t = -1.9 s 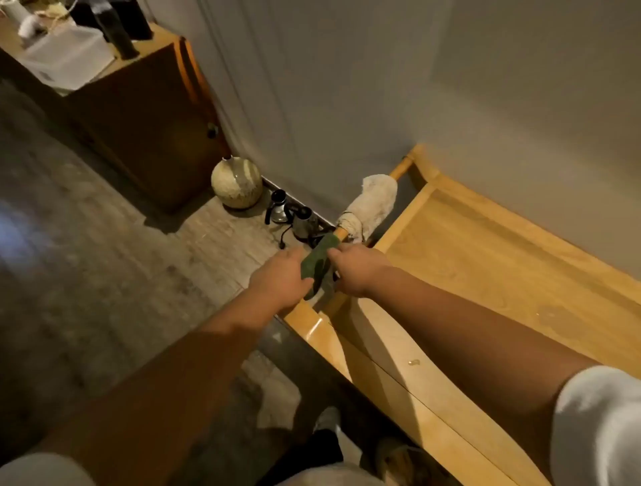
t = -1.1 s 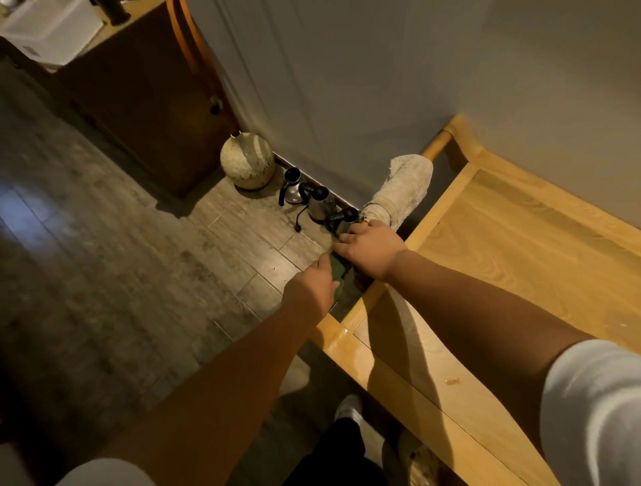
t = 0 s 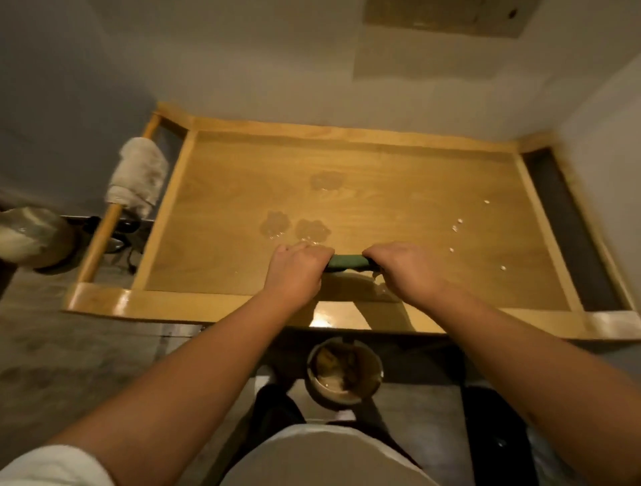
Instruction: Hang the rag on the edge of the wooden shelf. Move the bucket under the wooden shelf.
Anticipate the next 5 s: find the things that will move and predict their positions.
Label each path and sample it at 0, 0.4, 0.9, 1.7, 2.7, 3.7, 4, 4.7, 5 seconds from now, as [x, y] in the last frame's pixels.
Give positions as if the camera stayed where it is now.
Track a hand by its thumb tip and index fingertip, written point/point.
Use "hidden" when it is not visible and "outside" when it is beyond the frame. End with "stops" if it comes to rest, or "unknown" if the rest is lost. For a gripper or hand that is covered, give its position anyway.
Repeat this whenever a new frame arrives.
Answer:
green rag: [350, 263] [360, 308] [358, 303] stops
cream plastic bucket: [344, 372] [344, 372] [344, 372] [344, 372] [344, 372] [340, 350] [339, 345] [338, 390] [343, 387]
left hand: [316, 268]/[332, 254] [331, 330]/[339, 318] [334, 290]/[329, 286] [343, 345]/[333, 302] [327, 441]/[321, 392] [333, 392]/[332, 389] [326, 388]/[327, 387] [349, 428]/[347, 434] [369, 447]/[366, 451]
right hand: [379, 270]/[367, 265] [393, 333]/[381, 322] [385, 295]/[388, 288] [384, 342]/[395, 296] [378, 449]/[383, 408] [358, 394]/[363, 395] [357, 391]/[359, 395] [379, 431]/[380, 425] [404, 447]/[405, 438]

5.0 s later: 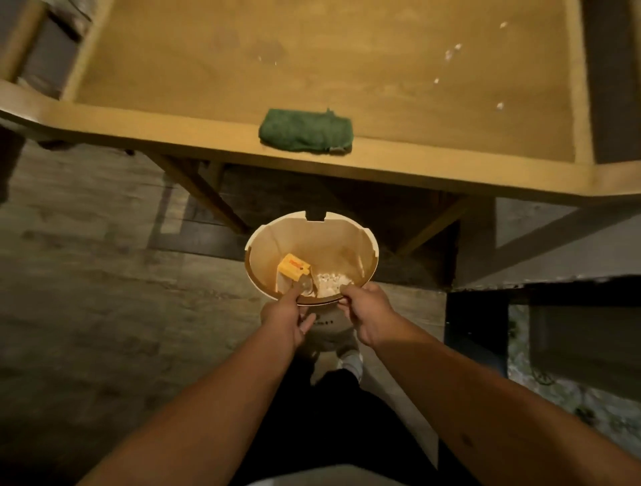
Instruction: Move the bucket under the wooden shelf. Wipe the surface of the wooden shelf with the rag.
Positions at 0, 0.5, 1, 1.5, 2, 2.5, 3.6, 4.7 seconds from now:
green rag: [306, 131] [306, 131] [283, 129] [295, 156] [399, 113] [505, 97] [390, 191] [491, 33]
cream plastic bucket: [311, 261] [295, 240] [310, 215] [352, 213] [403, 215] [409, 216] [384, 227] [387, 205]
left hand: [303, 285]/[302, 292] [290, 264]/[287, 269] [293, 232]/[289, 236] [338, 228]/[331, 235] [385, 225]/[381, 231] [392, 226]/[387, 229] [369, 211]/[368, 224] [370, 195]/[366, 203]
right hand: [340, 290]/[344, 284] [340, 230]/[353, 206] [308, 169]/[285, 116] [328, 153]/[313, 147] [430, 122]/[408, 87] [540, 116]/[525, 75] [416, 188]/[393, 166] [520, 49]/[508, 12]

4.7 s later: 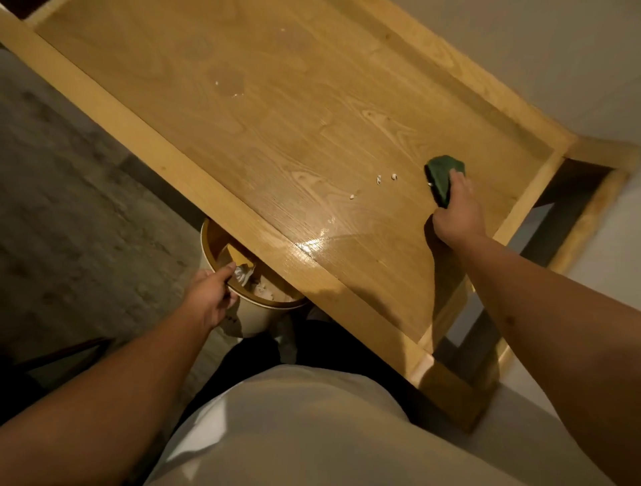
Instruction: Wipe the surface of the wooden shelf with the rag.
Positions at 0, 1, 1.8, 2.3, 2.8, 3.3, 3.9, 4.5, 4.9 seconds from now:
green rag: [443, 178] [328, 224] [229, 268] [373, 142] [335, 165] [248, 216] [214, 236] [354, 103] [294, 123]
cream plastic bucket: [248, 278] [242, 279] [222, 284] [239, 275] [241, 272] [236, 272] [226, 267] [227, 262] [225, 261]
left hand: [234, 263]/[228, 267] [229, 270]/[225, 277] [217, 275]/[212, 282] [220, 266]/[216, 273] [227, 263]/[229, 268] [225, 259]/[221, 269] [209, 258]/[200, 267] [207, 249]/[200, 255] [203, 247]/[197, 251]
right hand: [445, 212]/[456, 172] [329, 256]/[342, 215] [241, 279]/[230, 261] [380, 168]/[382, 135] [342, 196]/[346, 158] [262, 240]/[256, 202] [232, 240]/[215, 220] [338, 143]/[361, 101] [292, 164]/[300, 120]

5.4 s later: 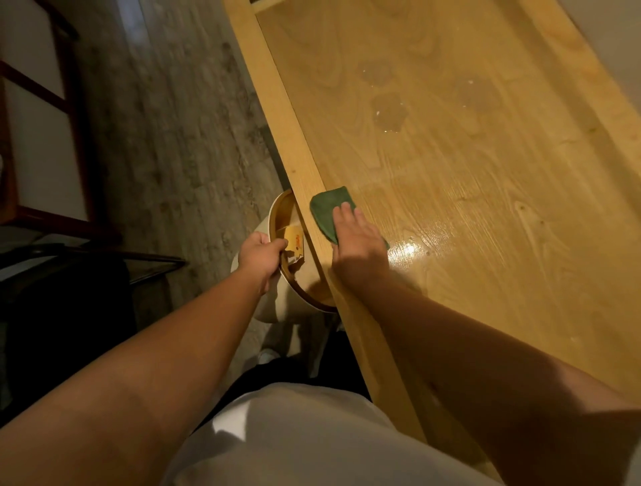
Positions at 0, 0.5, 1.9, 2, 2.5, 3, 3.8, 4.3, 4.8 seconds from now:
green rag: [332, 211] [310, 217] [312, 165] [297, 171] [308, 139] [478, 128] [351, 121] [266, 147] [256, 170]
cream plastic bucket: [294, 260] [295, 256] [269, 198] [267, 194] [271, 195] [269, 193] [265, 184] stops
left hand: [282, 242]/[274, 244] [280, 242]/[274, 246] [261, 179]/[259, 178] [257, 178]/[255, 178] [257, 175]/[251, 181] [255, 178]/[247, 176] [254, 167]/[248, 164] [255, 164]/[249, 161] [247, 165]/[236, 163]
right hand: [341, 242]/[339, 202] [327, 229]/[323, 203] [315, 194]/[318, 163] [305, 201]/[303, 168] [320, 154]/[307, 129] [450, 156]/[488, 132] [359, 149]/[359, 115] [268, 178]/[270, 162] [263, 170]/[256, 164]

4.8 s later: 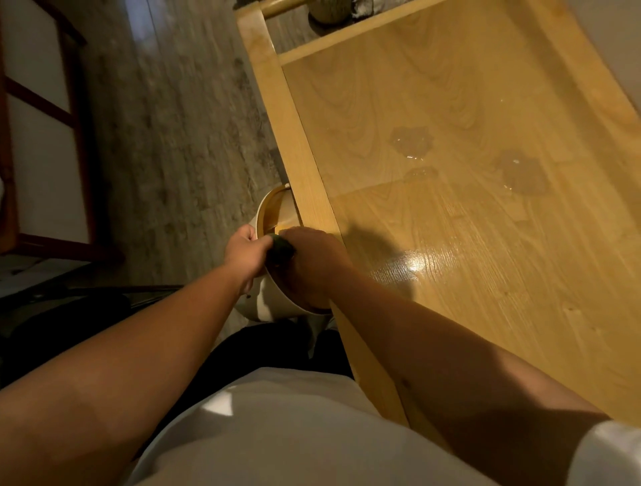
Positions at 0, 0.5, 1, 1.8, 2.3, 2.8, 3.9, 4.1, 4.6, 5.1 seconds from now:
green rag: [279, 248] [306, 239] [513, 159] [499, 158] [383, 179] [293, 229] [459, 107] [429, 107] [294, 173] [275, 189]
cream plastic bucket: [283, 261] [287, 264] [288, 258] [289, 260] [291, 259] [288, 260] [284, 234] stops
left hand: [270, 239]/[258, 240] [279, 242]/[266, 243] [279, 241]/[274, 240] [279, 240]/[274, 238] [279, 241]/[273, 238] [276, 241]/[267, 240] [272, 221]/[269, 222] [274, 219]/[271, 214] [272, 215]/[262, 217] [270, 219]/[257, 220]
right hand: [288, 250]/[280, 241] [320, 238]/[311, 225] [520, 190]/[530, 160] [487, 192]/[511, 158] [394, 209]/[393, 173] [299, 252]/[294, 236] [464, 129]/[475, 102] [433, 138]/[441, 106] [305, 200]/[299, 173] [293, 205]/[282, 201]

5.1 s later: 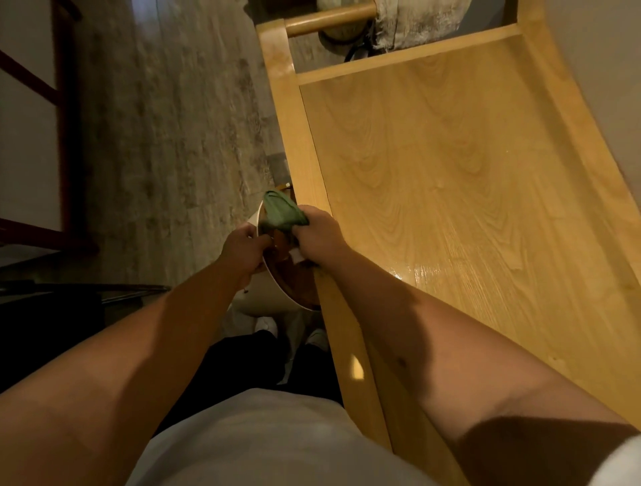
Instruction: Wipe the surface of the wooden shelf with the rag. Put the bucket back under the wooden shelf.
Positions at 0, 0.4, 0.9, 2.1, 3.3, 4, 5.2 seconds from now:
green rag: [283, 211] [333, 207] [468, 129] [227, 160] [265, 100] [257, 194] [290, 316]
cream plastic bucket: [283, 258] [274, 244] [262, 216] [240, 169] [241, 153] [225, 181] [269, 280]
left hand: [273, 238]/[261, 240] [256, 234]/[249, 232] [240, 207]/[229, 206] [219, 154]/[213, 160] [221, 134]/[212, 135] [204, 175]/[200, 176] [244, 277]/[243, 280]
right hand: [300, 229]/[289, 224] [341, 208]/[335, 192] [468, 149]/[474, 128] [236, 176]/[235, 159] [277, 128]/[271, 96] [259, 201]/[250, 182] [294, 317]/[294, 303]

